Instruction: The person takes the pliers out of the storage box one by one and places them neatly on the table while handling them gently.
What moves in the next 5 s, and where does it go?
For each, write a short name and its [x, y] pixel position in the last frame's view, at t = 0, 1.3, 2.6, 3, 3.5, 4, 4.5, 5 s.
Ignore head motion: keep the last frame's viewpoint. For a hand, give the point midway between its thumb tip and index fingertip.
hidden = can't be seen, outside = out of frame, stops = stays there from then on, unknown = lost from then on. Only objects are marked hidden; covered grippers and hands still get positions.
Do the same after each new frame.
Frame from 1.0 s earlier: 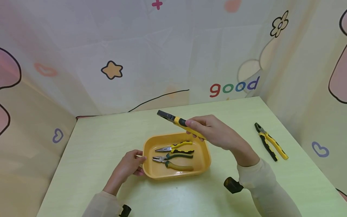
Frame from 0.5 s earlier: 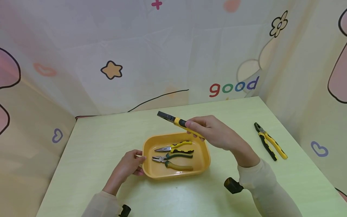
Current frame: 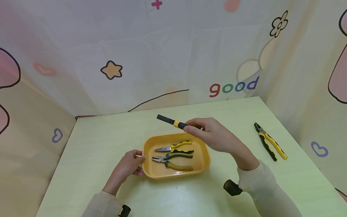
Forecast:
yellow and black combination pliers: [182, 125] [178, 129] [178, 130] [179, 130] [184, 128] [189, 124] [195, 123] [202, 121]
right hand: [186, 129] [181, 130] [181, 131] [182, 131] [187, 129] [192, 127] [198, 125] [204, 124]

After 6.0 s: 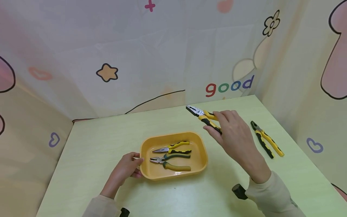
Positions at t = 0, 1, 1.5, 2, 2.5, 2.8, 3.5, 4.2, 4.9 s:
yellow and black combination pliers: [207, 119] [214, 118] [216, 118] [220, 117] [225, 116] [230, 116] [243, 114] [253, 113] [257, 114]
right hand: [209, 121] [215, 121] [217, 121] [221, 120] [226, 119] [231, 118] [242, 116] [251, 115] [254, 116]

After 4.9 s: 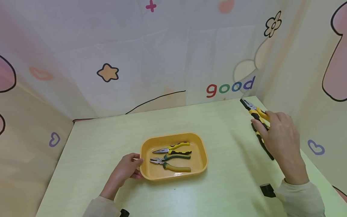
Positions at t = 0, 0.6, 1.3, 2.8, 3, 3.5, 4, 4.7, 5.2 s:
yellow and black combination pliers: [258, 115] [262, 115] [264, 116] [259, 123] [258, 124] [257, 126] [255, 127] [252, 131] [251, 133]
right hand: [255, 117] [259, 118] [261, 118] [255, 124] [254, 124] [252, 126] [250, 127] [248, 132] [247, 134]

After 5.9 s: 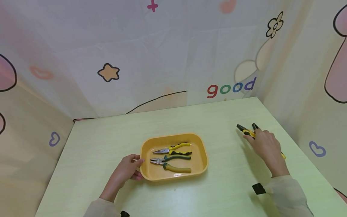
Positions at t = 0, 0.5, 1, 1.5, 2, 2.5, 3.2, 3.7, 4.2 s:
right hand: [246, 136] [245, 137] [245, 137] [244, 137] [244, 139] [243, 141] stops

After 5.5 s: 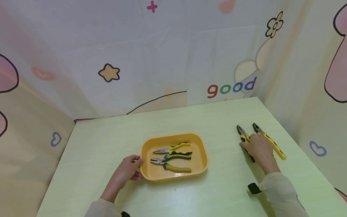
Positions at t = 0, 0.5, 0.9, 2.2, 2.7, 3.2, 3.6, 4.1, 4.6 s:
right hand: [242, 143] [243, 142] [241, 137] [242, 126] [243, 120] [243, 116] [242, 113] unknown

